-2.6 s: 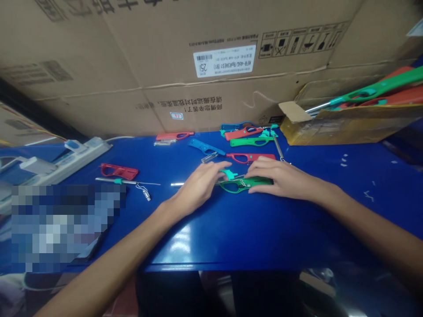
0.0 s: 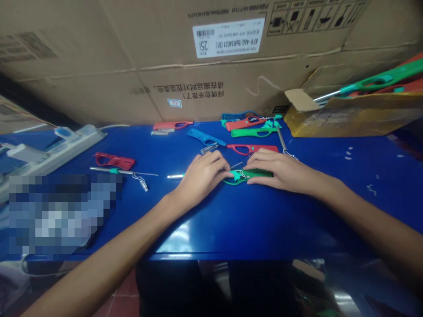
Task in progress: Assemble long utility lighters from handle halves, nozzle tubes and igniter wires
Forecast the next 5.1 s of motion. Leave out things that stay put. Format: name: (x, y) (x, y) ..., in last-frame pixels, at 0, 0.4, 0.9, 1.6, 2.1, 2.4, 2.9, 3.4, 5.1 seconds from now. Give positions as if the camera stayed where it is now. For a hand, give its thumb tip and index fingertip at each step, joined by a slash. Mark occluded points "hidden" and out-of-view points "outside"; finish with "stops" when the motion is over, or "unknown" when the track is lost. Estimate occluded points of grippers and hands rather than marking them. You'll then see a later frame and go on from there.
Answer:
open green lighter handle half: (250, 176) (248, 176) (247, 175) (243, 174) (243, 175) (243, 175) (245, 174) (245, 175) (241, 174)
metal nozzle tube with teal collar: (178, 177) (181, 176) (173, 182) (218, 176) (217, 175) (218, 175) (220, 174) (220, 173) (177, 175)
left hand: (232, 174)/(227, 172) (233, 176)/(226, 173) (230, 176)/(229, 175) (226, 184)/(229, 167) (219, 174)/(218, 171) (220, 176)/(215, 175) (219, 176)/(215, 176) (219, 176)/(214, 175) (206, 159)/(205, 154)
right hand: (249, 182)/(243, 174) (249, 182)/(243, 173) (247, 182)/(243, 173) (248, 180)/(236, 179) stops

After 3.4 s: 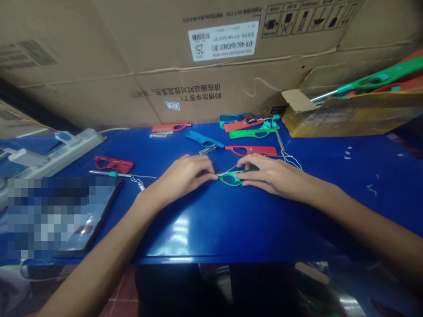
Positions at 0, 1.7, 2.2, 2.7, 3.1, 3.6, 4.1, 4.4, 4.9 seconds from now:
teal lighter trigger: (235, 176) (226, 176) (226, 176) (226, 176) (226, 176) hidden hidden hidden hidden
metal nozzle tube with teal collar: (217, 175) (174, 178) stops
clear gas canister: (208, 150) (208, 150) (209, 158) (203, 156) (215, 164) (225, 174) stops
blue lighter handle half: (204, 139) (197, 145) (189, 146) stops
left hand: (217, 178)/(212, 177) (204, 161)/(203, 156) (213, 164)/(211, 163) (205, 160)/(206, 157) (222, 166)/(218, 162) (234, 180)/(231, 173) stops

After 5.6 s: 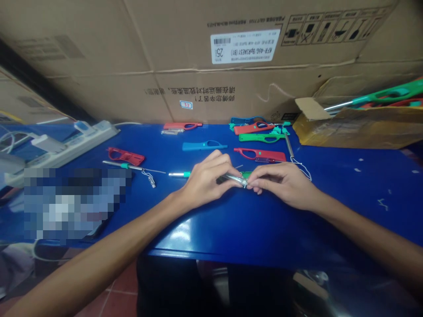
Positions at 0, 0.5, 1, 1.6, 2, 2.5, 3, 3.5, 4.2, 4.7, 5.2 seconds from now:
clear gas canister: (236, 180) (235, 176) (236, 174) (241, 171) (240, 171) (243, 171) (251, 176) (257, 167) (253, 171) (257, 168) (259, 175)
left hand: (244, 185)/(242, 180) (243, 183)/(242, 176) (242, 181)/(242, 173) (244, 180)/(243, 170) (243, 179)/(247, 171) (243, 179)/(246, 171) (248, 182)/(255, 172) (248, 181)/(244, 172) (247, 180)/(237, 183) (243, 175)/(240, 171) (238, 169)/(238, 166)
right hand: (251, 183)/(248, 186) (250, 181)/(249, 182) (250, 178)/(248, 178) (255, 171)/(248, 168) (253, 176)/(249, 170) (252, 180)/(249, 169) (249, 185)/(241, 172) (254, 174)/(251, 168) (251, 177)/(250, 172) (254, 173)/(245, 163) (254, 181)/(244, 175)

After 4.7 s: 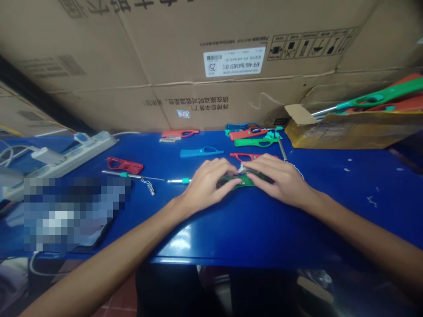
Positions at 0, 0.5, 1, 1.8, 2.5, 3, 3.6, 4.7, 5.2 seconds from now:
clear gas canister: (252, 171) (254, 178) (252, 173) (250, 176) (250, 177) (249, 177) stops
right hand: (249, 176)/(240, 167) (250, 184)/(241, 178) (249, 178)/(241, 172) (247, 181)/(239, 175) (248, 182)/(238, 175) (247, 182)/(237, 175) (248, 183)/(234, 175) stops

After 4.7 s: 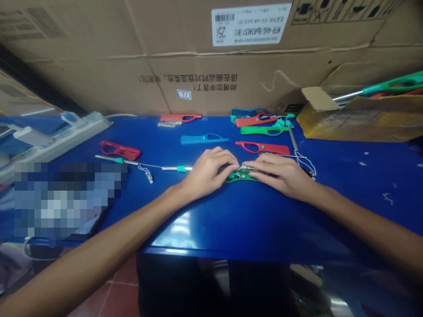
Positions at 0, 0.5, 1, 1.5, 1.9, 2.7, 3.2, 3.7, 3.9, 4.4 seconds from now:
metal nozzle tube with teal collar: (185, 168) (185, 168) (185, 168) (185, 168) (185, 168) (174, 167) (167, 167) hidden hidden hidden
left hand: (239, 167)/(238, 170) (240, 168)/(239, 172) (238, 169)/(239, 174) (239, 169)/(239, 175) (239, 168)/(239, 164) (220, 166)/(222, 168) (223, 166)/(219, 167) (221, 176)/(225, 173) (218, 174)/(226, 176) (221, 171)/(223, 173)
right hand: (254, 176)/(240, 165) (255, 177)/(240, 165) (254, 178)/(239, 168) (253, 178)/(240, 170) (255, 173)/(246, 166) (254, 173)/(245, 168) (254, 173)/(247, 167) (254, 173)/(245, 169) (255, 173)/(244, 169) (257, 173)/(247, 170)

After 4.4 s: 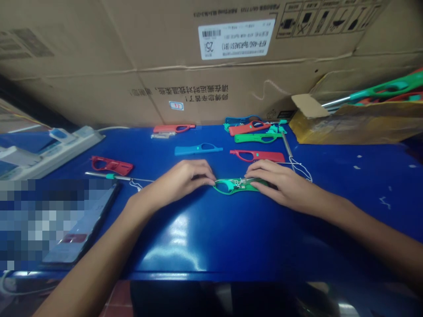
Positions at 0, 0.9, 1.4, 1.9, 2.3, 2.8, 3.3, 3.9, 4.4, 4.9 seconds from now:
open green lighter handle half: (241, 186) (258, 185) (257, 185) (255, 184) (254, 182) stops
teal lighter trigger: (229, 185) (243, 183) stops
metal nozzle tube with teal collar: hidden (188, 170) (188, 169) (187, 169) (185, 172) hidden hidden (221, 166) (220, 149) (220, 149)
clear gas canister: (253, 181) (265, 180) (264, 180) (261, 179) hidden hidden hidden (269, 172) stops
left hand: (216, 183)/(218, 185) (235, 190)/(233, 178) (235, 190)/(232, 178) (235, 190)/(232, 178) (234, 189)/(232, 175) (226, 178)/(228, 177) (224, 177)/(223, 178) (224, 181)/(222, 172) (207, 204)/(214, 178) (245, 164)/(245, 149)
right hand: (253, 184)/(243, 181) (267, 183)/(257, 183) (266, 186)/(255, 184) (265, 189)/(251, 187) (277, 185)/(254, 182) (260, 195)/(252, 180) (260, 188)/(250, 179) (254, 222)/(239, 204) unknown

